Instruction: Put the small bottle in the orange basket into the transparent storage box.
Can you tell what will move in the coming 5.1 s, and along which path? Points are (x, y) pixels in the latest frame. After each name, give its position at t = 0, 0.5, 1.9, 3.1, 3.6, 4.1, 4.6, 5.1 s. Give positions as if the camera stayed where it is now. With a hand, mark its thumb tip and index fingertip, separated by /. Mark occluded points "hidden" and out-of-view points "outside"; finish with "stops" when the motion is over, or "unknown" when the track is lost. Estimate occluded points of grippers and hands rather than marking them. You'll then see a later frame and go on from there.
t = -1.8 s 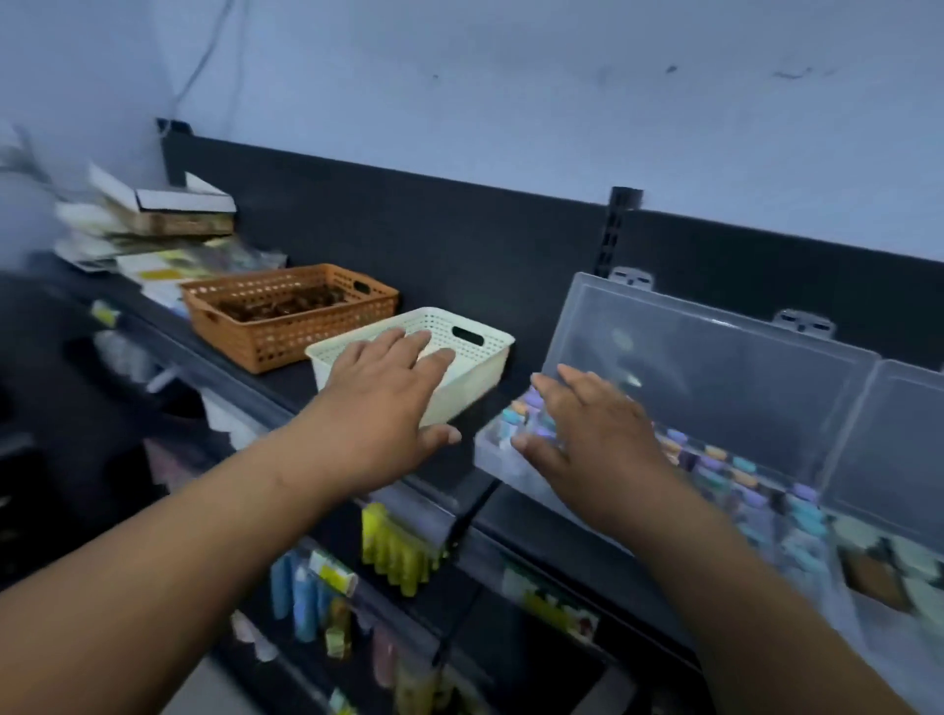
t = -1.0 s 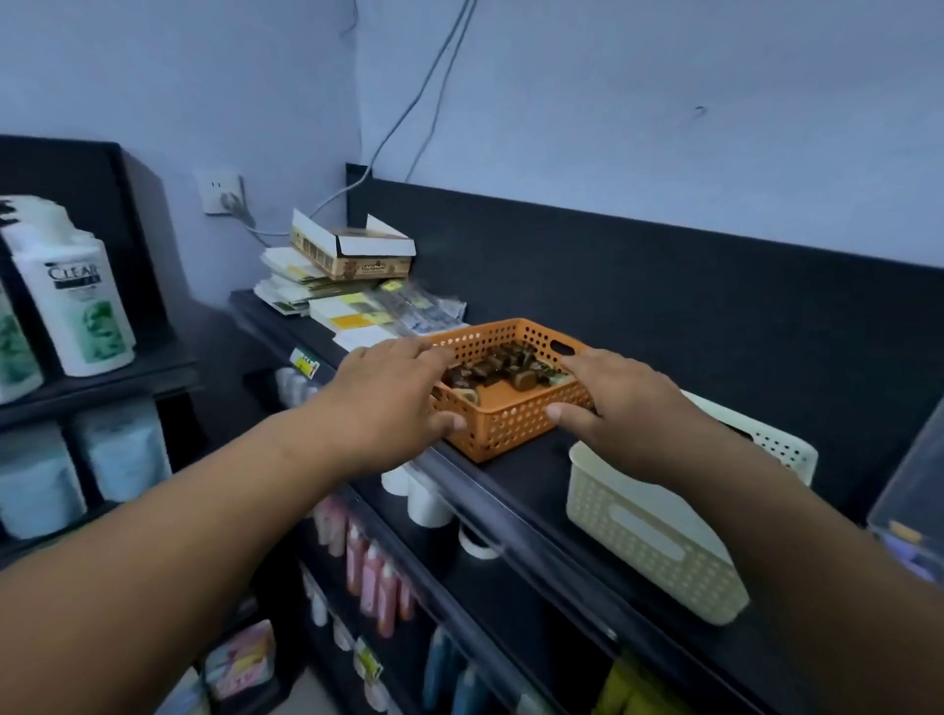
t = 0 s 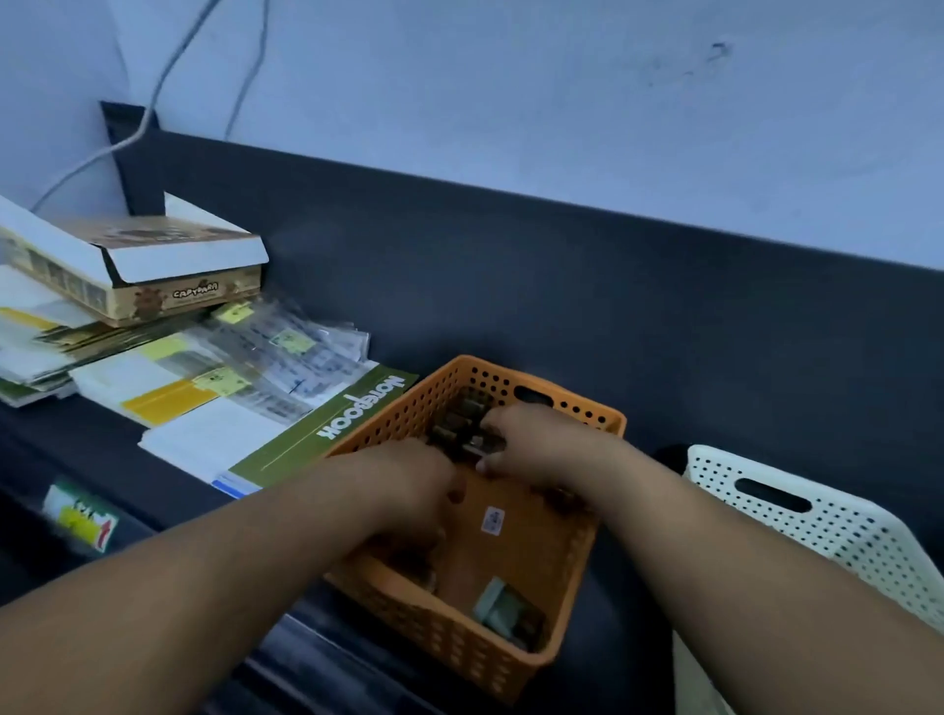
small bottle with beige cap: hidden (427, 471) hidden hidden outside outside hidden hidden
small bottle with brown cap: hidden (485, 447) hidden hidden outside outside hidden hidden
left hand: (445, 536)/(462, 496) (449, 466)/(469, 452) unknown
right hand: (477, 463)/(482, 427) (479, 480)/(475, 447) unknown

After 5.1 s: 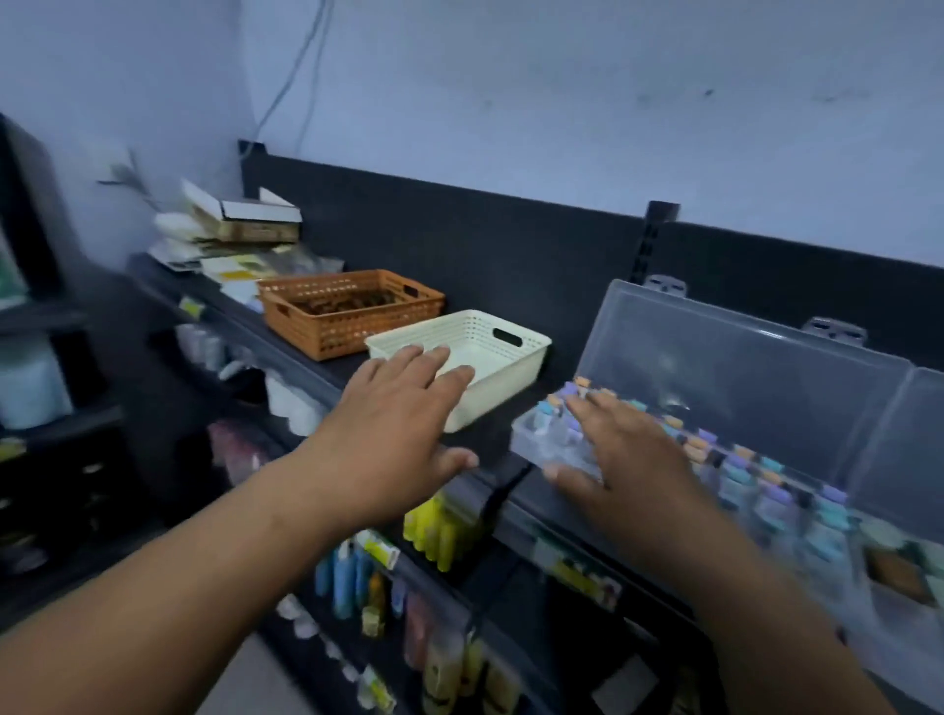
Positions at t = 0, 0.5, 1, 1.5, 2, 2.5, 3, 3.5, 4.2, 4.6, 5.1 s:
small bottle with tan cap: hidden hidden hidden hidden hidden (321, 278) (328, 251) (376, 418) (765, 549) outside outside
small bottle with tan cap: hidden hidden hidden (356, 295) (379, 319) (361, 304) (353, 273) (390, 466) (881, 681) outside outside
left hand: (489, 443)/(483, 342) (242, 358)/(240, 276) (266, 294)/(266, 246) (313, 298)/(332, 278) (309, 317)/(321, 320) (332, 273)/(333, 274) (323, 256)/(342, 242) (365, 427)/(398, 407) (776, 568)/(822, 523) outside outside
right hand: (540, 457)/(560, 382) (308, 352)/(337, 297) (309, 293)/(330, 260) (341, 295)/(367, 272) (372, 319)/(383, 320) (354, 307)/(360, 302) (360, 260)/(353, 263) (354, 446)/(403, 430) (813, 667)/(909, 646) outside outside

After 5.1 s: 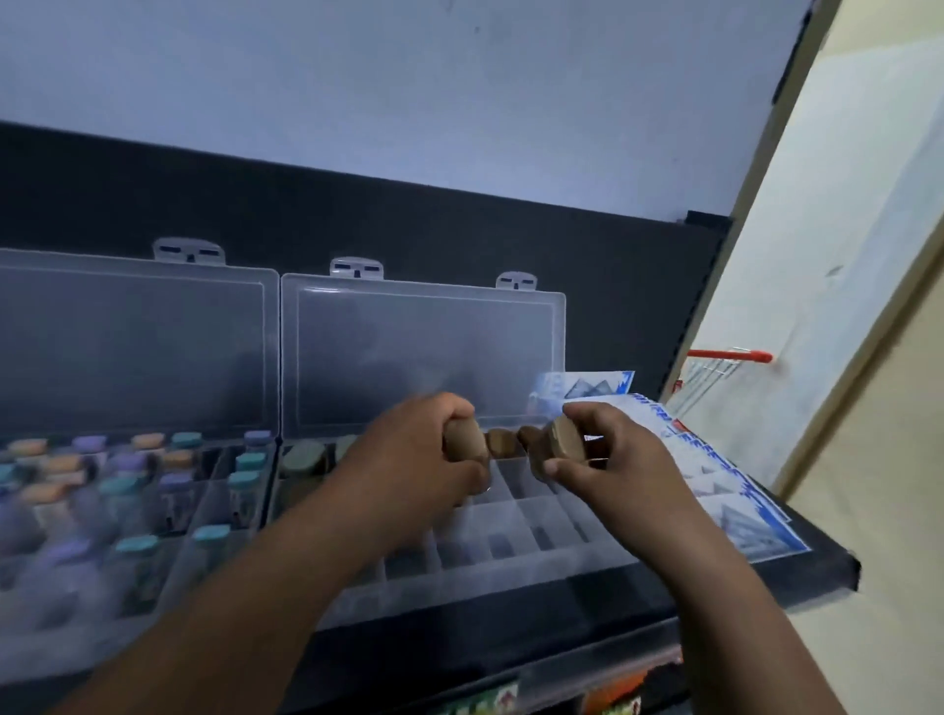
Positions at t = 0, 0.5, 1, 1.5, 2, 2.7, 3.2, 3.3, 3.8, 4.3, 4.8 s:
small bottle with tan cap: (466, 442) (487, 461) (490, 470) hidden hidden hidden hidden hidden hidden hidden hidden
small bottle with tan cap: (558, 445) (535, 453) (530, 464) hidden hidden hidden hidden hidden hidden hidden hidden
left hand: (490, 472)/(488, 416) (508, 482)/(497, 436) (509, 486)/(505, 445) (401, 445)/(376, 351) unknown
right hand: (542, 464)/(556, 402) (521, 486)/(514, 440) (518, 492)/(511, 441) (444, 443)/(440, 366) unknown

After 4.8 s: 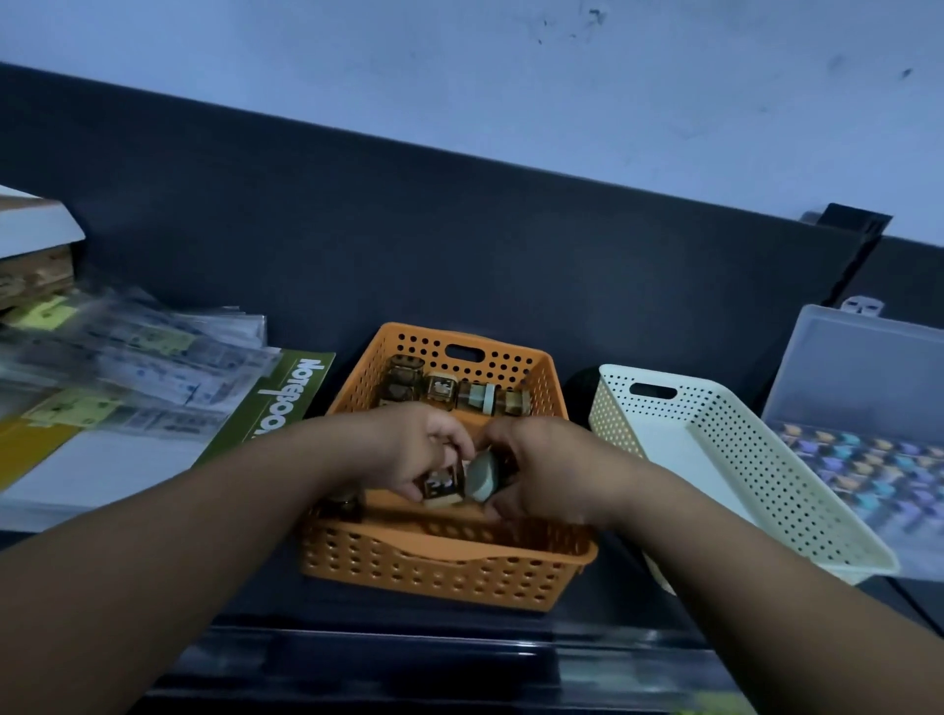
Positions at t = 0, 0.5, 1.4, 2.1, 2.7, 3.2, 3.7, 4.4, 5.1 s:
small bottle with beige cap: (441, 481) (590, 411) outside outside outside outside outside hidden hidden
small bottle with green cap: (487, 475) (696, 423) outside outside outside outside outside hidden hidden
left hand: (455, 457)/(483, 464) (573, 350)/(610, 376) outside outside outside outside outside outside outside
right hand: (481, 511)/(465, 462) (663, 448)/(661, 366) outside outside outside outside outside outside outside

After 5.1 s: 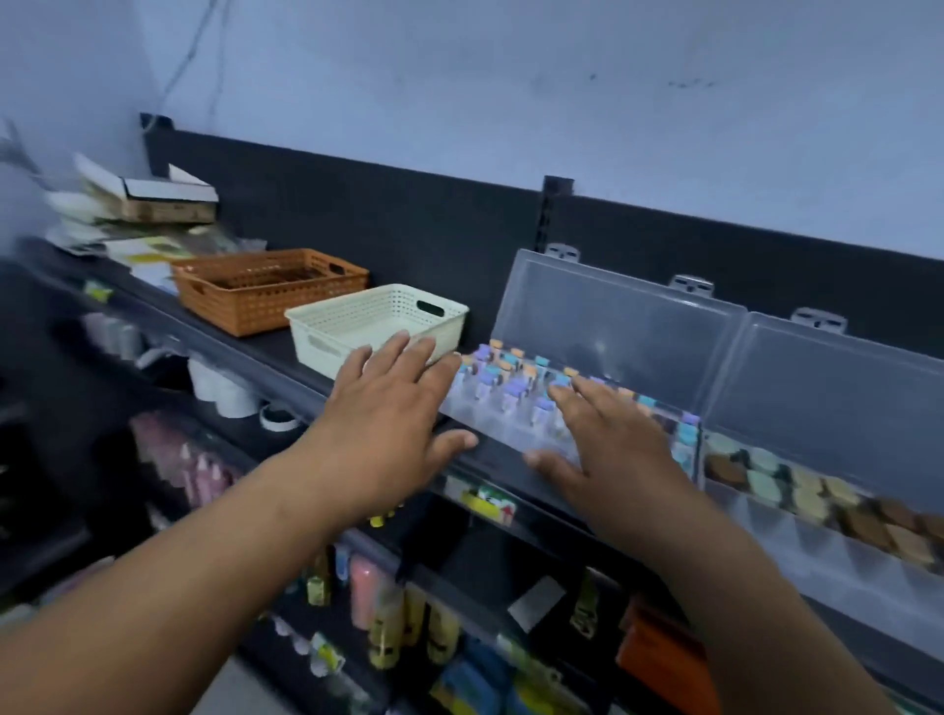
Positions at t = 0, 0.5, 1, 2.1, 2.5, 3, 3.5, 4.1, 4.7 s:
small bottle with beige cap: hidden hidden hidden (297, 275) (290, 268) (275, 253) (302, 235) (459, 435) (769, 498)
small bottle with green cap: hidden hidden hidden (307, 280) (305, 293) (301, 261) (327, 249) (482, 470) (894, 597)
left hand: (483, 420)/(464, 332) (210, 346)/(196, 273) (216, 265)/(205, 213) (274, 264)/(281, 268) (272, 272)/(274, 263) (268, 256)/(277, 245) (296, 233)/(309, 227) (452, 440)/(482, 431) (805, 482)/(808, 475)
right hand: (521, 442)/(547, 371) (265, 349)/(300, 292) (262, 262)/(280, 224) (296, 284)/(312, 280) (297, 300)/(309, 294) (288, 267)/(302, 259) (322, 250)/(332, 245) (508, 437)/(501, 445) (855, 629)/(910, 571)

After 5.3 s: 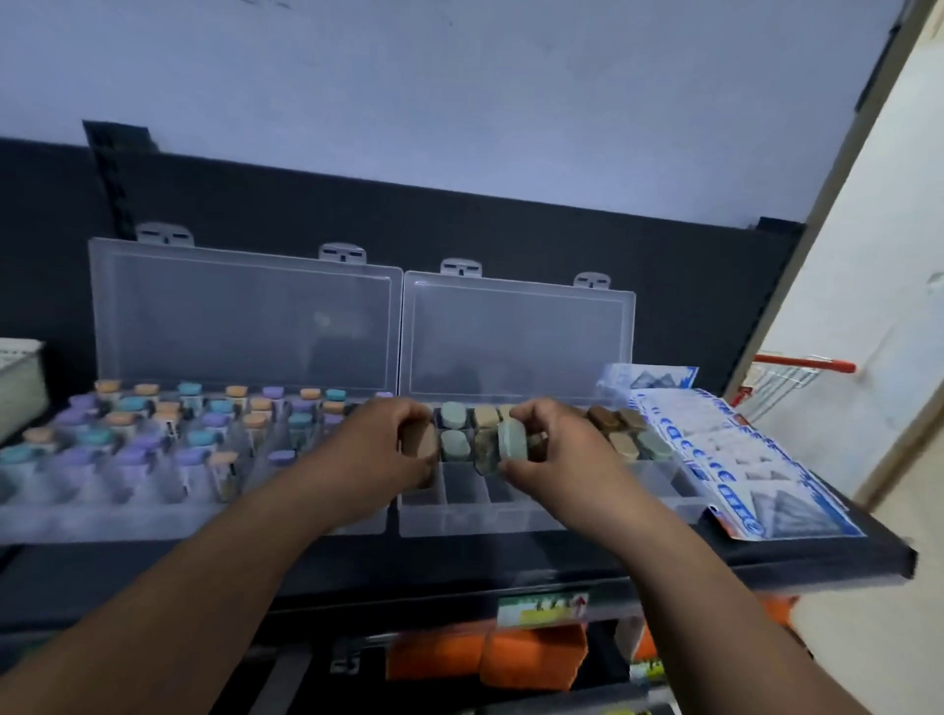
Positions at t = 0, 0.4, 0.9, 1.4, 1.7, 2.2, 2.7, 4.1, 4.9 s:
small bottle with beige cap: (419, 442) (416, 464) (421, 478) (429, 482) hidden hidden hidden hidden hidden
small bottle with green cap: (503, 445) (471, 458) (466, 475) hidden hidden hidden hidden hidden hidden
left hand: (434, 462)/(446, 420) (430, 490)/(440, 444) (430, 499)/(447, 454) (395, 462)/(384, 388) (214, 507)/(174, 408) outside unknown
right hand: (497, 460)/(502, 421) (451, 468)/(461, 424) (444, 497)/(458, 465) (412, 455)/(416, 388) (262, 506)/(265, 404) outside outside outside outside

